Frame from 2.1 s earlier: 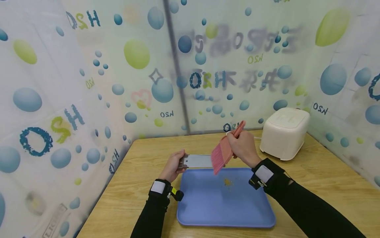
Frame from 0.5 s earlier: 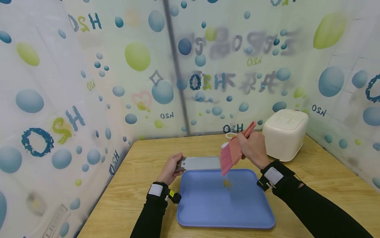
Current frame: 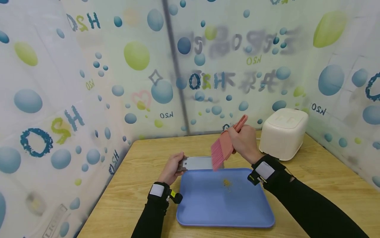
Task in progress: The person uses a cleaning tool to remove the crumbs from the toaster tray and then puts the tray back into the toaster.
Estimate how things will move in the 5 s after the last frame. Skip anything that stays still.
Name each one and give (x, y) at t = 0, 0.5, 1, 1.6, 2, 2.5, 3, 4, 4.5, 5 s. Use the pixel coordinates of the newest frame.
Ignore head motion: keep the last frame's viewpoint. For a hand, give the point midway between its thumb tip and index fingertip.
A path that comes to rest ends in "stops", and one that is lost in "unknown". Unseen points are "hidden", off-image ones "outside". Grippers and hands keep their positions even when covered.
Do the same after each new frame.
pink hand brush: (225, 145) (206, 147) (199, 151) (201, 153) (202, 153) (206, 153) (211, 153) (222, 153) (226, 153) (230, 152)
right hand: (234, 132) (215, 135) (205, 138) (208, 141) (209, 140) (214, 142) (221, 142) (232, 141) (235, 141) (239, 139)

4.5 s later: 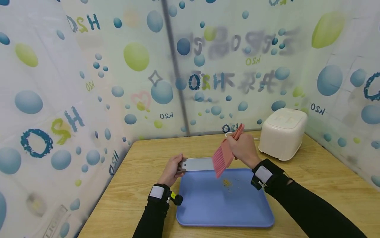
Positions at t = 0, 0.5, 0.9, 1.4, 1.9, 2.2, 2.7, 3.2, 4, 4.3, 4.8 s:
pink hand brush: (226, 153) (230, 152) (231, 151) (232, 149) (214, 148) (204, 151) (196, 156) (200, 156) (207, 155) (211, 154) (216, 154)
right hand: (235, 141) (238, 139) (239, 139) (241, 136) (223, 135) (209, 137) (201, 142) (206, 143) (215, 142) (220, 143) (225, 142)

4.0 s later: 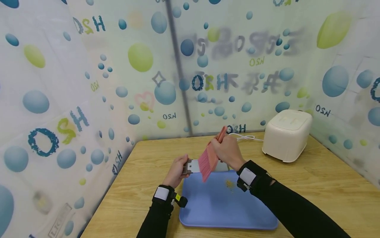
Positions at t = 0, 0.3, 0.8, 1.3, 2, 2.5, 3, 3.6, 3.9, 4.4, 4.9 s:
pink hand brush: (210, 156) (214, 155) (219, 155) (223, 154) (225, 154) (227, 153) (228, 152) stops
right hand: (219, 143) (223, 143) (228, 143) (231, 139) (228, 141) (230, 143) (232, 143) (234, 143) (235, 143) (235, 143) (237, 139)

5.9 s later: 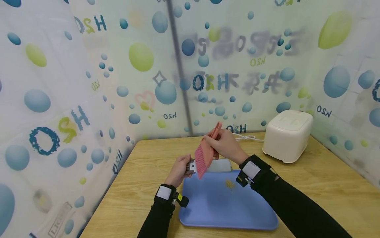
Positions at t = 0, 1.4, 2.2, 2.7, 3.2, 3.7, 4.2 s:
pink hand brush: (206, 152) (217, 154) (226, 154) (229, 153) (232, 152) stops
right hand: (209, 138) (222, 142) (232, 141) (236, 141) (239, 140) stops

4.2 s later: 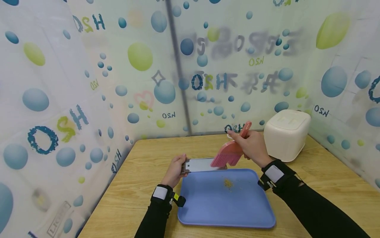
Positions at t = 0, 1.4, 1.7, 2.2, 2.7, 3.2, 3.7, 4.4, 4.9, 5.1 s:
pink hand brush: (231, 150) (221, 148) (207, 151) (199, 154) (203, 155) (205, 155) (209, 155) (216, 155) (220, 154) (222, 153)
right hand: (239, 138) (228, 136) (210, 138) (204, 144) (209, 145) (212, 146) (216, 144) (222, 143) (226, 142) (229, 142)

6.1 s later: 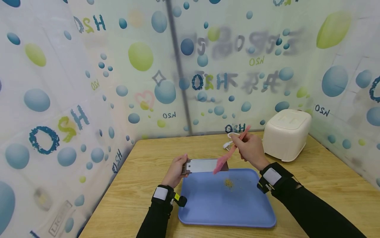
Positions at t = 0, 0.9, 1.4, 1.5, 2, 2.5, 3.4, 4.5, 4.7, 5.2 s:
pink hand brush: (229, 153) (230, 151) (232, 152) (231, 152) (231, 151) (226, 147) (202, 154) (208, 156) (210, 156) (212, 155)
right hand: (237, 141) (238, 140) (239, 141) (239, 141) (240, 141) (234, 134) (206, 139) (213, 143) (215, 143) (217, 144)

